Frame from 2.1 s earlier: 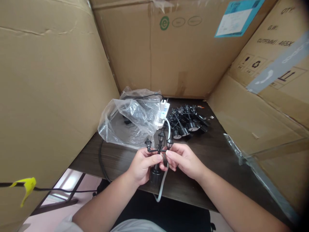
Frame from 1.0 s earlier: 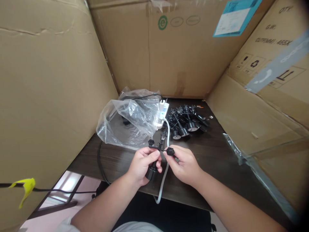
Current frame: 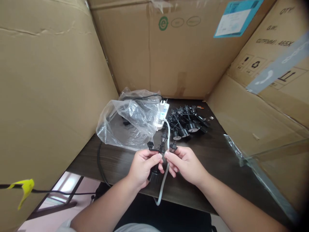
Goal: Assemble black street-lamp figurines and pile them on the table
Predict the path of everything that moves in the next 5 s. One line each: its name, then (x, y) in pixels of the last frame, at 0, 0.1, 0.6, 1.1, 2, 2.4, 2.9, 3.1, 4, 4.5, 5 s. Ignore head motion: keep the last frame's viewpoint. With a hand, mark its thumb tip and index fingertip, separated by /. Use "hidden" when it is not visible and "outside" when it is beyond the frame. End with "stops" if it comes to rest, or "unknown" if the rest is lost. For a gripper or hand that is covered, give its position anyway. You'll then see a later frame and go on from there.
black three-lantern street-lamp figurine: (160, 153) (161, 154) (162, 156) (163, 156) (167, 160) (170, 163) (171, 165) (171, 164) (207, 115) (203, 119) (206, 119)
left hand: (163, 155)/(161, 158) (163, 156)/(162, 160) (158, 150)/(163, 155) (159, 153)/(160, 157) (161, 162)/(165, 164) (163, 165)/(169, 171) (161, 169)/(170, 172) (161, 169)/(173, 174) (157, 146)/(153, 136) (133, 131)/(135, 129) (129, 124)/(133, 121)
right hand: (163, 153)/(168, 163) (163, 153)/(170, 165) (165, 154)/(168, 163) (167, 156)/(169, 164) (169, 163)/(170, 167) (168, 165)/(169, 172) (167, 168)/(170, 175) (166, 170)/(170, 175) (203, 123)/(203, 120) stops

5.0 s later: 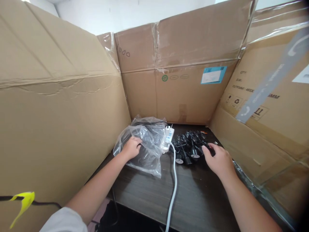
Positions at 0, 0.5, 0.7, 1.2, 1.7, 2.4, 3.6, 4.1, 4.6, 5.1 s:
black three-lantern street-lamp figurine: hidden hidden (140, 149) (140, 162) (168, 174) (167, 173) (166, 173) (164, 172) (167, 174) (167, 173)
left hand: (139, 146)/(143, 143) (141, 145)/(144, 145) (137, 146)/(141, 146) (143, 167)/(144, 167) (169, 179)/(171, 190) (167, 180)/(170, 189) (167, 178)/(171, 185) (169, 178)/(166, 176) (169, 180)/(171, 180) (168, 178)/(171, 181)
right hand: (204, 147)/(206, 145) (203, 147)/(206, 145) (203, 147)/(205, 146) (201, 148)/(203, 145) (170, 177)/(172, 185) (169, 174)/(174, 186) (170, 175)/(172, 185) (168, 184)/(169, 182) (170, 174)/(172, 181) (171, 174)/(172, 181)

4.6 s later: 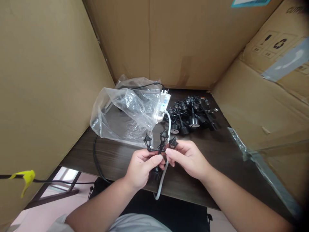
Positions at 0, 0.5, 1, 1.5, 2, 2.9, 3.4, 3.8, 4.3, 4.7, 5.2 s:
black three-lantern street-lamp figurine: (161, 151) (160, 149) (159, 149) (158, 147) (166, 154) (167, 153) (167, 153) (165, 151) (158, 148) (159, 150) (153, 147)
left hand: (163, 156)/(165, 156) (162, 154)/(164, 157) (160, 153)/(163, 161) (159, 152)/(160, 163) (169, 158)/(166, 172) (167, 158)/(165, 172) (166, 158)/(166, 171) (165, 156)/(165, 168) (157, 153)/(160, 163) (161, 154)/(163, 166) (153, 150)/(159, 157)
right hand: (165, 152)/(166, 158) (165, 151)/(166, 158) (163, 150)/(164, 155) (163, 151)/(163, 154) (169, 144)/(167, 145) (170, 140)/(167, 142) (170, 141)/(167, 146) (169, 143)/(166, 135) (165, 148)/(168, 158) (163, 151)/(172, 160) (162, 157)/(162, 160)

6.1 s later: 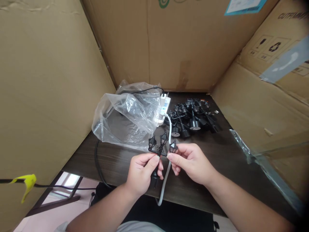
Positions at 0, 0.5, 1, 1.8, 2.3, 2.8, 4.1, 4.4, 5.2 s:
black three-lantern street-lamp figurine: (160, 153) (160, 154) (152, 150) (167, 128) (200, 110) (194, 112) stops
black three-lantern street-lamp figurine: hidden hidden hidden hidden hidden hidden hidden (121, 124) (161, 151)
left hand: (159, 156)/(161, 169) (160, 158)/(163, 172) (154, 155)/(160, 158) (151, 155)/(148, 140) (157, 156)/(160, 148) (142, 150)/(146, 145) unknown
right hand: (166, 155)/(173, 163) (164, 153)/(171, 163) (159, 169)/(159, 156) (176, 148)/(174, 137) (200, 116)/(205, 111) (205, 117)/(210, 111) (204, 120)/(203, 117) (201, 120)/(201, 119) (164, 156)/(168, 163)

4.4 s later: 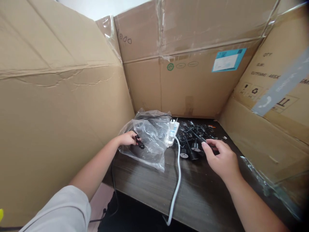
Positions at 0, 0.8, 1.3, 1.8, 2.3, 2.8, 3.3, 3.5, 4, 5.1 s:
black three-lantern street-lamp figurine: (139, 142) (170, 166) (170, 168) (169, 166) (165, 165) (170, 167) (169, 166) (169, 165) (170, 167) (173, 168)
left hand: (140, 145)/(139, 145) (173, 171)/(173, 183) (173, 172)/(173, 181) (172, 171)/(174, 174) (168, 170)/(169, 170) (172, 171)/(173, 173) (171, 170)/(173, 174) (171, 170)/(174, 175) (171, 173)/(175, 179) (168, 167)/(169, 169)
right hand: (204, 143)/(205, 143) (172, 168)/(175, 177) (175, 170)/(178, 180) (170, 167)/(172, 174) (171, 176)/(170, 172) (173, 168)/(177, 176) (171, 166)/(176, 176) (172, 166)/(177, 177) (171, 168)/(177, 179) (175, 168)/(180, 178)

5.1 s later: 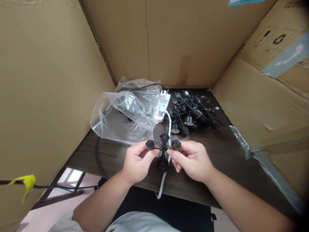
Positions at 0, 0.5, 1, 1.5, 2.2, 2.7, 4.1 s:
black three-lantern street-lamp figurine: (164, 150) (164, 149) (165, 150) (165, 152) (169, 157) (153, 133) hidden
left hand: (158, 148)/(159, 150) (158, 149)/(159, 152) (160, 151)/(161, 153) (160, 155)/(162, 160) (160, 159)/(165, 162) (146, 146)/(143, 137) (134, 136)/(137, 132)
right hand: (167, 150)/(173, 159) (168, 150)/(173, 159) (169, 150)/(174, 160) (168, 153)/(175, 166) (167, 159)/(168, 164) (169, 150)/(167, 138) unknown

